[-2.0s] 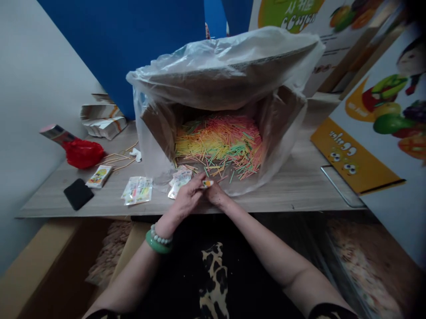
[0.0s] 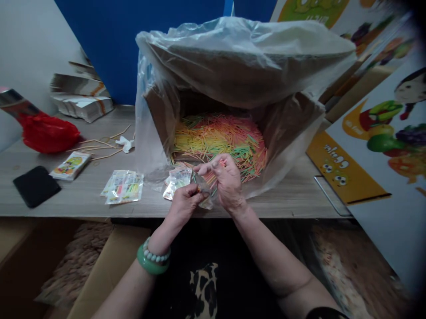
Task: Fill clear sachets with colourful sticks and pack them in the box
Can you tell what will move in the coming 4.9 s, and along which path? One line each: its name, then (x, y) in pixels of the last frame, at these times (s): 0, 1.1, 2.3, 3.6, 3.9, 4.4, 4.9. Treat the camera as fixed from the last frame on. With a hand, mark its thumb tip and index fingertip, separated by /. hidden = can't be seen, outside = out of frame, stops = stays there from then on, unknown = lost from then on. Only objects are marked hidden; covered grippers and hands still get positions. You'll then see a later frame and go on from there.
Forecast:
clear printed sachet: (205, 192) (200, 175) (130, 187) (118, 188) stops
clear printed sachet: hidden hidden (177, 182) (212, 215) stops
bunch of colourful sticks: (216, 173) (202, 176) hidden hidden hidden hidden hidden
left hand: (210, 194)/(202, 199) (200, 166)/(205, 164) (150, 180)/(155, 184) (209, 209)/(214, 213) (209, 209)/(212, 213) (207, 210)/(209, 214) (208, 209)/(212, 213)
right hand: (217, 158)/(217, 164) (209, 172)/(208, 171) (180, 191)/(181, 192) (218, 172)/(214, 170) (217, 168)/(215, 166) (209, 170)/(210, 170) (210, 157)/(208, 156)

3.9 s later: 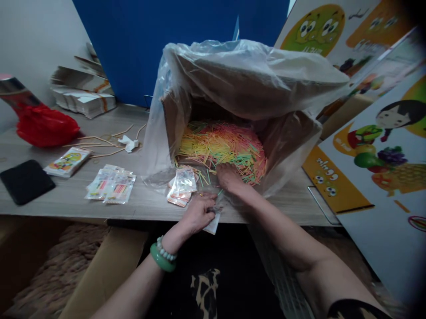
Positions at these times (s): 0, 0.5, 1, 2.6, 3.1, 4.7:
clear printed sachet: (212, 222) (212, 222) (213, 221) (211, 186) (209, 184) hidden
left hand: (212, 213)/(216, 218) (210, 214)/(212, 219) (211, 213)/(215, 217) (209, 189)/(212, 191) (214, 183)/(217, 173) unknown
right hand: (220, 173)/(217, 171) (212, 175)/(212, 175) (214, 162)/(211, 161) (206, 181)/(203, 180) (207, 181)/(206, 181) (226, 164)/(225, 168)

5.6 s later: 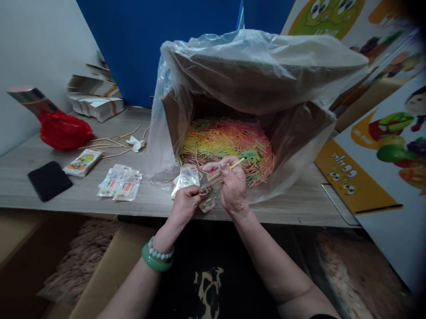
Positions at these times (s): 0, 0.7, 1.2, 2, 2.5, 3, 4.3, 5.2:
bunch of colourful sticks: (220, 173) (221, 174) (219, 182) (220, 179) (222, 179) (218, 182) (222, 182) (213, 186)
left hand: (210, 194)/(203, 201) (212, 194)/(206, 202) (218, 197)/(209, 204) (215, 195)/(208, 205) (215, 195)/(209, 202) (209, 191)/(209, 198) (210, 197)/(207, 198) (211, 196)/(204, 199)
right hand: (224, 160)/(222, 166) (227, 163)/(225, 168) (220, 169)/(221, 174) (223, 166)/(223, 170) (229, 164)/(227, 170) (219, 169)/(220, 174) (224, 168)/(226, 172) (213, 172)/(216, 176)

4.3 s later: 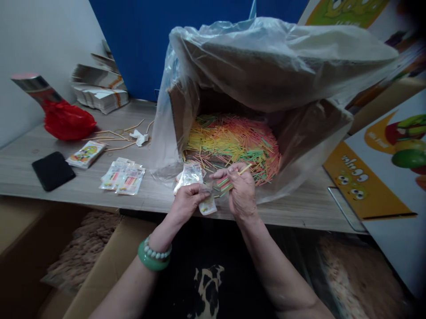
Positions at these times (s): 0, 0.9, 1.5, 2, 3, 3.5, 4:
clear printed sachet: (207, 202) (207, 203) (208, 204) (209, 203) (207, 202) (207, 198) (220, 175)
bunch of colourful sticks: (228, 180) (218, 184) (226, 176) (222, 176) (217, 179) (212, 182) (221, 163)
left hand: (213, 195)/(210, 195) (215, 194)/(207, 197) (215, 198)/(211, 199) (215, 196)/(209, 200) (212, 195)/(207, 197) (215, 190)/(212, 193) (230, 169)/(228, 165)
right hand: (230, 166)/(232, 170) (219, 169)/(221, 173) (230, 163)/(230, 168) (228, 163)/(229, 169) (219, 167)/(221, 172) (208, 173)/(209, 179) (231, 143)/(222, 149)

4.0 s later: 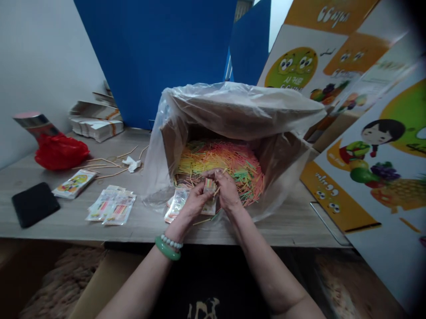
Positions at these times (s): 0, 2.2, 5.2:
right hand: (216, 170)/(209, 174) (205, 221)/(201, 222) unknown

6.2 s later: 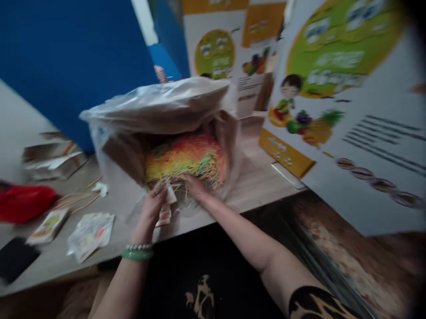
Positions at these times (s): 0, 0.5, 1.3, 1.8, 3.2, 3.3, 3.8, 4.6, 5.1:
clear printed sachet: (169, 192) (167, 198) (187, 225) (183, 227) (180, 188) (174, 191) (164, 207) (164, 211) (164, 213)
left hand: (170, 190)/(169, 192) (172, 193)/(174, 192) (184, 222)/(188, 226) (181, 220)/(183, 229) (179, 190)/(180, 181) (171, 187)/(173, 179) (164, 200)/(166, 197) (165, 206)/(165, 209) (168, 208)/(162, 218)
right hand: (181, 181)/(179, 182) (166, 191)/(165, 191) (186, 194)/(186, 194) (189, 193)/(188, 194) (173, 195)/(169, 193) (173, 195)/(170, 191) (174, 195)/(172, 196) (178, 197)/(179, 197) (172, 188)/(175, 185)

